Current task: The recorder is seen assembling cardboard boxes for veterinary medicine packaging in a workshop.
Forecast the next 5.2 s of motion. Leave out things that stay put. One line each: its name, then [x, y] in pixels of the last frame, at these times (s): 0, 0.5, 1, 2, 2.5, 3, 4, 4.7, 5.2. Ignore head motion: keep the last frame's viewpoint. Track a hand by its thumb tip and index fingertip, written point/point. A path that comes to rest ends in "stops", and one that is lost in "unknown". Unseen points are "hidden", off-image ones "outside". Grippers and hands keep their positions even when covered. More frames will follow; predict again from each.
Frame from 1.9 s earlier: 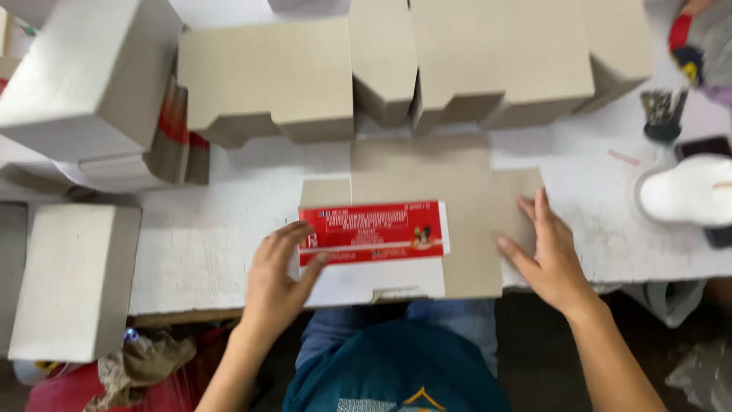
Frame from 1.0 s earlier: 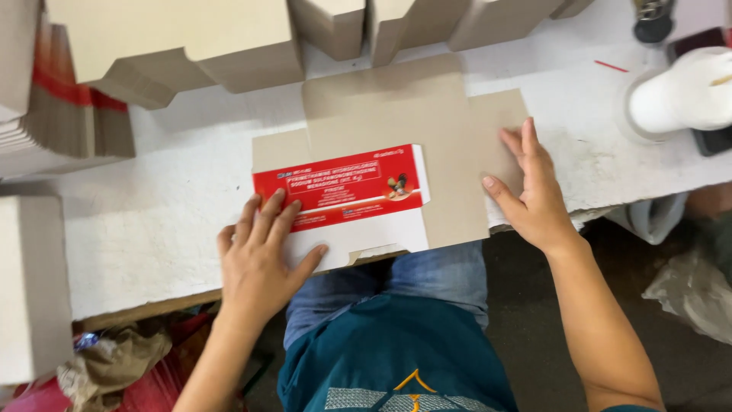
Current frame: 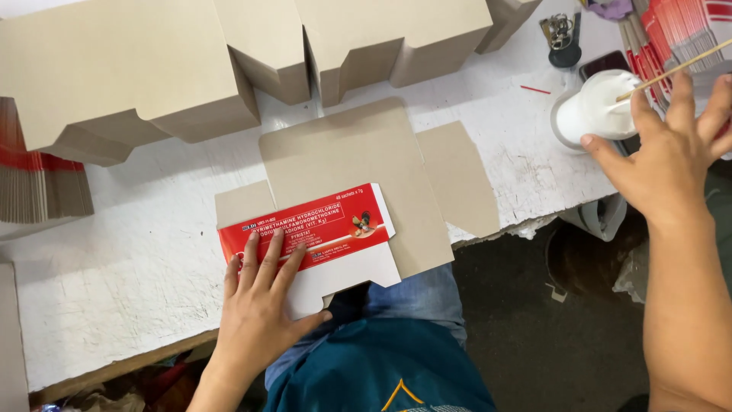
red printed cardboard carton: [349, 206] [345, 212] [336, 213] [339, 208] [329, 207] [326, 207] [326, 222] [319, 210] hidden
red printed cardboard carton: [292, 14] [292, 14] [292, 14] hidden hidden hidden [289, 33] [341, 237] [327, 223]
left hand: [327, 317]/[299, 245] [325, 317]/[302, 255] [324, 315]/[303, 256] [327, 317]/[305, 252] [326, 318]/[304, 255] [329, 319]/[303, 252] [396, 266]/[377, 222] [391, 274]/[383, 241] [290, 279]/[292, 266]
right hand: [591, 143]/[634, 110] [482, 194]/[466, 163] [395, 208]/[380, 200] [447, 222]/[447, 169] [418, 227]/[420, 177] [406, 219]/[403, 176] [360, 46]/[357, 9] [403, 237]/[400, 189] [371, 226]/[372, 177]

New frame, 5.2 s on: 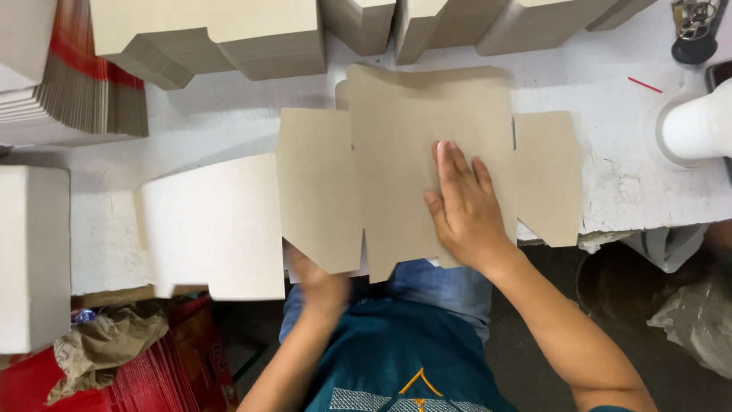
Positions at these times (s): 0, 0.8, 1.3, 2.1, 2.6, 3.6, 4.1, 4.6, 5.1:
red printed cardboard carton: [383, 183] [415, 169] [411, 169] [412, 174] [408, 170] [401, 177] stops
left hand: [334, 233]/[337, 221] [344, 243]/[331, 201] [363, 285]/[347, 215] [362, 286]/[347, 219] [363, 289]/[347, 218] [360, 290]/[344, 221] [457, 248]/[450, 197] [464, 237]/[458, 186] [463, 239]/[455, 189]
right hand: [429, 195]/[443, 143] [445, 201]/[481, 125] [477, 179]/[479, 132] [484, 204]/[460, 197] [575, 187]/[602, 132] [480, 199]/[501, 152] [479, 197]/[502, 150] [462, 3]/outside outside

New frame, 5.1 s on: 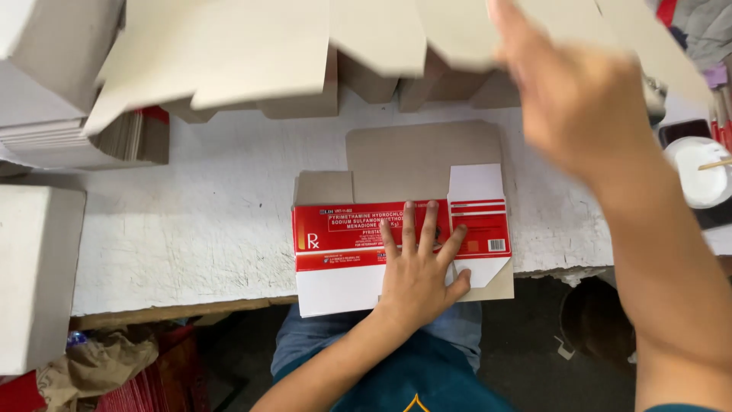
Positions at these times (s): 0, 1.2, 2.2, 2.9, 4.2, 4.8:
red printed cardboard carton: [412, 23] [385, 221] [415, 216] [416, 221] [409, 218] [407, 217]
left hand: [467, 274]/[460, 226] [326, 284]/[313, 261] [371, 328]/[352, 260] [368, 335]/[352, 267] [367, 327]/[349, 264] [411, 295]/[384, 252]
right hand: [521, 67]/[501, 16] [461, 228]/[484, 177] [479, 232]/[498, 176] [473, 236]/[459, 212] [478, 254]/[500, 210] [474, 250]/[497, 206]

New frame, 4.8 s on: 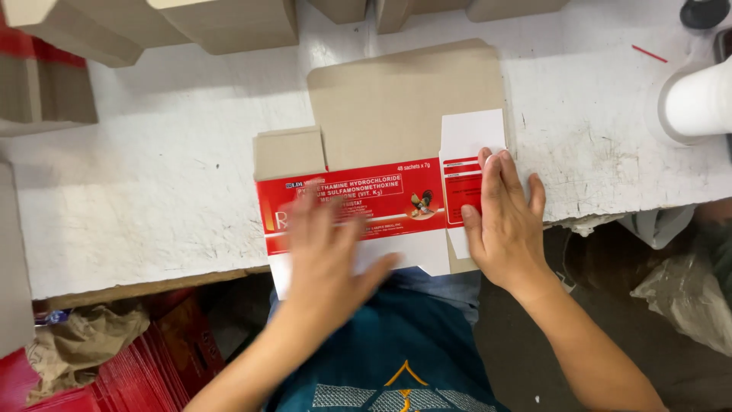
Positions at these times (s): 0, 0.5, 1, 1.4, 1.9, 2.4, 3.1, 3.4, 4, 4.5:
red printed cardboard carton: hidden outside [353, 91] [369, 207] [381, 182] [403, 169] [394, 169] [399, 166] [401, 168] [399, 174]
left hand: [394, 263]/[361, 216] [458, 235]/[452, 179] [460, 240]/[454, 185] [437, 261]/[445, 227] [394, 250]/[389, 221] [334, 254]/[302, 198] [353, 290]/[299, 200] [354, 292]/[307, 204] [350, 295]/[315, 216] [353, 308]/[323, 226]
right hand: [465, 208]/[492, 156] [471, 39]/outside unknown

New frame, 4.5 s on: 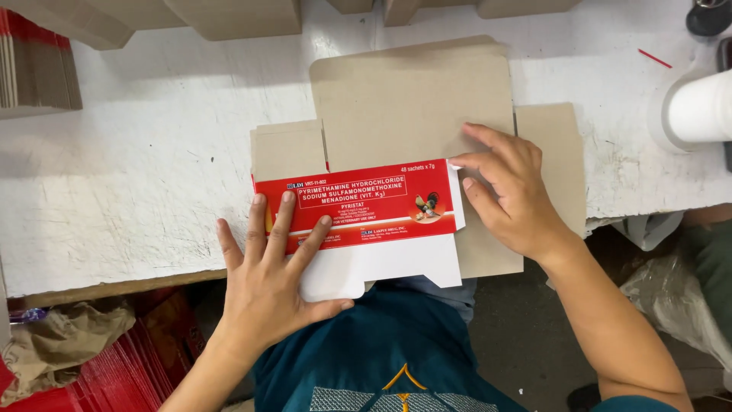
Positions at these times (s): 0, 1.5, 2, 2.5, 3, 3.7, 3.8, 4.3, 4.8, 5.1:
red printed cardboard carton: [403, 172] [392, 167] [391, 166] [389, 183] [384, 181] hidden hidden hidden hidden hidden
red printed cardboard carton: hidden hidden hidden hidden hidden [376, 187] [382, 181] [408, 167] [412, 167] [401, 170]
left hand: [354, 309]/[324, 224] [351, 305]/[320, 224] [395, 267]/[364, 207] [465, 235]/[456, 175] [463, 232]/[452, 172] [428, 245]/[428, 209] [407, 249]/[406, 217] [338, 253]/[317, 198] [338, 252]/[312, 200] [355, 301]/[322, 218]
right hand: [468, 185]/[455, 167] [476, 207]/[501, 156] [474, 205]/[494, 155] [499, 72]/[514, 2] unknown

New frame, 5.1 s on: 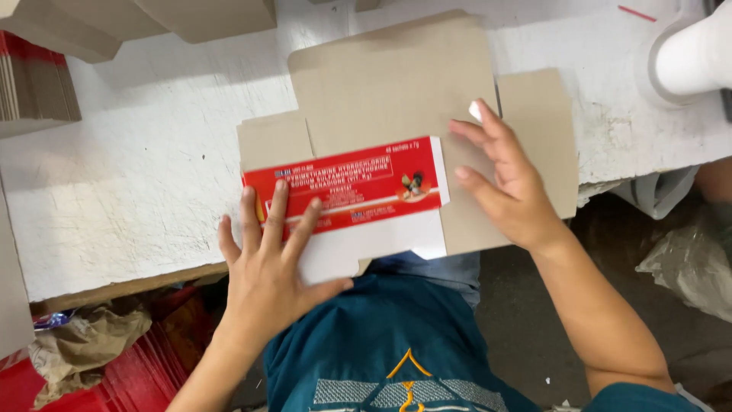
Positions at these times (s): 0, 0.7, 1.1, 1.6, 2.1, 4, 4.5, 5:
red printed cardboard carton: [389, 154] [394, 156] [393, 149] [380, 150] [380, 151] [380, 161] [363, 149] hidden
red printed cardboard carton: hidden hidden hidden hidden hidden outside [357, 178] [350, 167]
left hand: [350, 287]/[313, 207] [351, 298]/[320, 223] [351, 296]/[320, 219] [349, 291]/[318, 215] [351, 292]/[318, 215] [453, 217]/[442, 157] [440, 217]/[430, 174] [276, 249]/[259, 230]
right hand: [456, 175]/[476, 104] [467, 169]/[443, 155] [496, 221]/[474, 206] [502, 189]/[548, 124] [470, 187]/[500, 132] [525, 21]/outside [443, 183]/[452, 124] [439, 168]/[468, 103]

